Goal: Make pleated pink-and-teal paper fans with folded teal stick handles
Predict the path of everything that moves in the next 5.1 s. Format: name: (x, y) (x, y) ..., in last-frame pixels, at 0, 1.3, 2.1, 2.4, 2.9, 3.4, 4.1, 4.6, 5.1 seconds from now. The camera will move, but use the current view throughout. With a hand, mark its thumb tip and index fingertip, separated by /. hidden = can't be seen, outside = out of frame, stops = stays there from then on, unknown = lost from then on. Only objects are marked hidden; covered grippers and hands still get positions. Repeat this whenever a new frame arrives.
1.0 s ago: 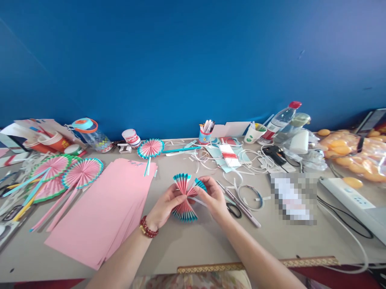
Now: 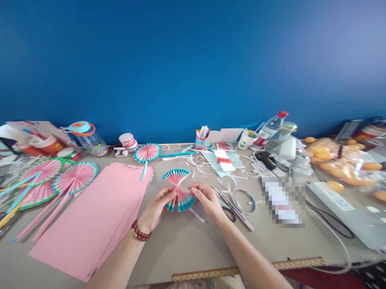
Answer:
pleated pink-and-teal paper fan: (178, 189) (176, 196) (169, 197) (162, 194) (152, 179) (165, 178) (173, 212) (180, 208) (178, 207)
roll of double-sided tape: (243, 201) (244, 201) (252, 190) (218, 185) (199, 184) (193, 190) (205, 197) (204, 208) (193, 222)
left hand: (176, 191)/(178, 190) (182, 203)/(183, 196) (176, 196)/(177, 198) (175, 192)/(176, 188) (166, 175)/(164, 182) (174, 180)/(173, 183) (169, 201)/(170, 219) (182, 202)/(182, 201) (177, 194)/(177, 198)
right hand: (192, 188)/(189, 189) (237, 197)/(238, 201) (252, 172)/(251, 172) (215, 172)/(214, 170) (197, 169)/(199, 171) (199, 185)/(197, 181) (206, 187)/(206, 184) (203, 194)/(201, 193) (189, 216)/(187, 219)

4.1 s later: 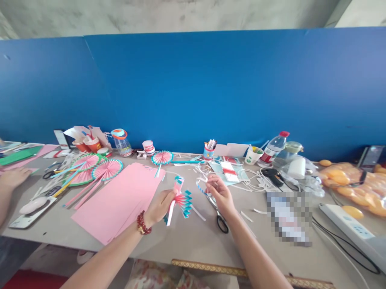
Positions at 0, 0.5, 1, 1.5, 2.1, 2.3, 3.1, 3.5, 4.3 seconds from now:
pleated pink-and-teal paper fan: (179, 199) (185, 198) (183, 198) (179, 201) (180, 189) (185, 188) (192, 187) (190, 185) (189, 189)
roll of double-sided tape: (205, 188) (204, 198) (194, 206) (188, 213) (190, 210) (190, 211) (190, 211) (190, 212) (198, 210)
left hand: (177, 189)/(176, 205) (187, 193)/(187, 194) (184, 187)/(183, 192) (179, 185)/(183, 188) (175, 182)/(177, 187) (179, 186)/(179, 185) (178, 185)/(179, 186) (180, 190)/(183, 189) (183, 191)/(188, 192)
right hand: (208, 184)/(209, 183) (205, 189)/(204, 190) (192, 204)/(189, 206) (184, 203)/(183, 207) (187, 206)/(186, 208) (189, 203)/(189, 206) (210, 218)/(213, 224) (181, 201)/(184, 206) (187, 194)/(192, 199)

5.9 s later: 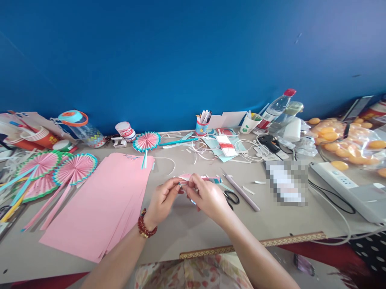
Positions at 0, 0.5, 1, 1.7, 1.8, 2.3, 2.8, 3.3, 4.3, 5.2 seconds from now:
pleated pink-and-teal paper fan: (186, 180) (186, 179) (186, 181) (189, 183) (189, 183) (186, 185) (193, 181) (191, 179) (190, 178) (173, 176)
roll of double-sided tape: (196, 201) (196, 200) (200, 207) (202, 201) (202, 200) (201, 202) (200, 204) (198, 202) (194, 197) (199, 189)
left hand: (180, 185)/(187, 182) (181, 187)/(185, 183) (179, 185)/(184, 184) (179, 185)/(183, 184) (179, 185)/(183, 184) (177, 188)/(183, 186) (181, 192)/(184, 189) (179, 193)/(183, 192) (186, 187)/(188, 191) (174, 181)/(178, 177)
right hand: (187, 187)/(191, 191) (187, 187)/(190, 189) (193, 187)/(190, 189) (197, 186)/(193, 183) (197, 186)/(193, 183) (196, 186)/(188, 183) (198, 189)/(193, 191) (193, 190)/(189, 182) (192, 187)/(192, 186) (199, 181)/(198, 171)

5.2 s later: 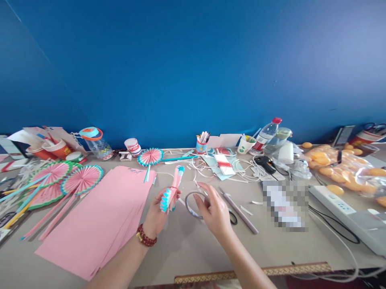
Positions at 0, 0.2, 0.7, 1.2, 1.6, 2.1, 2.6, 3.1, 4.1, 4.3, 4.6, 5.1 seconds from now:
pleated pink-and-teal paper fan: (173, 190) (175, 192) (186, 199) (181, 212) (178, 207) (180, 202) (178, 202) (182, 208) (184, 211) stops
roll of double-sided tape: (197, 204) (199, 197) (197, 201) (193, 209) (207, 204) (205, 233) (193, 241) (202, 233) (199, 231) (196, 237) (194, 239) (192, 246)
left hand: (174, 195)/(177, 192) (175, 197)/(179, 193) (185, 203)/(186, 206) (182, 206)/(183, 203) (176, 197)/(175, 198) (176, 199)/(180, 200) (176, 199)/(177, 195) (176, 200)/(182, 196) (175, 199)/(181, 197) (175, 199)/(180, 199) stops
right hand: (197, 196)/(197, 186) (191, 201)/(196, 181) (193, 207)/(195, 179) (190, 205)/(190, 182) (213, 207)/(201, 192) (202, 223)/(187, 212) (184, 225)/(173, 213) (186, 210)/(179, 207) (182, 208)/(175, 204) (182, 216)/(178, 206) (183, 220)/(179, 207) (181, 219)/(182, 206)

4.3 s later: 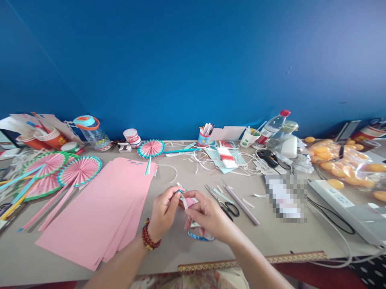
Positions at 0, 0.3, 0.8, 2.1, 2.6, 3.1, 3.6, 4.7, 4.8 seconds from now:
roll of double-sided tape: (201, 230) (199, 232) (197, 239) (200, 226) (201, 226) (202, 228) (208, 228) hidden hidden
left hand: (179, 193)/(184, 192) (180, 194)/(186, 195) (181, 194)/(187, 194) (177, 191)/(183, 191) (183, 200)/(184, 188) (184, 197)/(185, 185) (180, 192)/(185, 185) (182, 214)/(188, 210) (184, 213)/(188, 210)
right hand: (187, 210)/(182, 199) (187, 214)/(183, 200) (186, 213)/(186, 199) (190, 207)/(184, 204) (192, 208)/(191, 213) (193, 209)/(191, 216) (197, 210)/(196, 217) (194, 213)/(189, 206) (195, 212)/(190, 206)

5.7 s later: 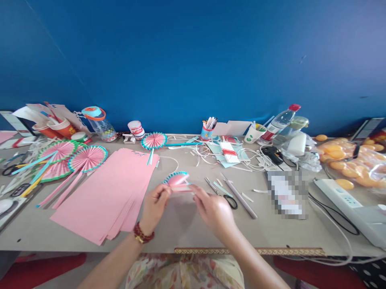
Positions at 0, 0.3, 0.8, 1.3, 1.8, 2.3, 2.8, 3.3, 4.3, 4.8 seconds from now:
pleated pink-and-teal paper fan: (178, 182) (181, 197) (185, 200) (192, 202) (195, 204) (197, 206) (195, 206) (195, 186) (191, 185) (189, 184)
roll of double-sided tape: hidden (215, 205) (211, 200) (209, 208) (207, 205) (204, 202) (202, 200) (200, 201) (195, 205) (194, 205)
left hand: (170, 190)/(171, 196) (174, 194)/(180, 198) (175, 199)/(182, 198) (180, 199)/(189, 196) (182, 200)/(192, 199) (196, 201)/(195, 194) (189, 195)/(193, 189) (186, 193)/(193, 186) (183, 190)/(191, 182) (182, 192)/(190, 182)
right hand: (198, 198)/(191, 188) (216, 192)/(213, 180) (212, 196)/(203, 192) (196, 204)/(194, 203) (201, 201)/(195, 197) (194, 204)/(194, 199) (193, 204)/(191, 193) (219, 205)/(206, 196) (192, 194)/(187, 188) (191, 193)/(187, 186)

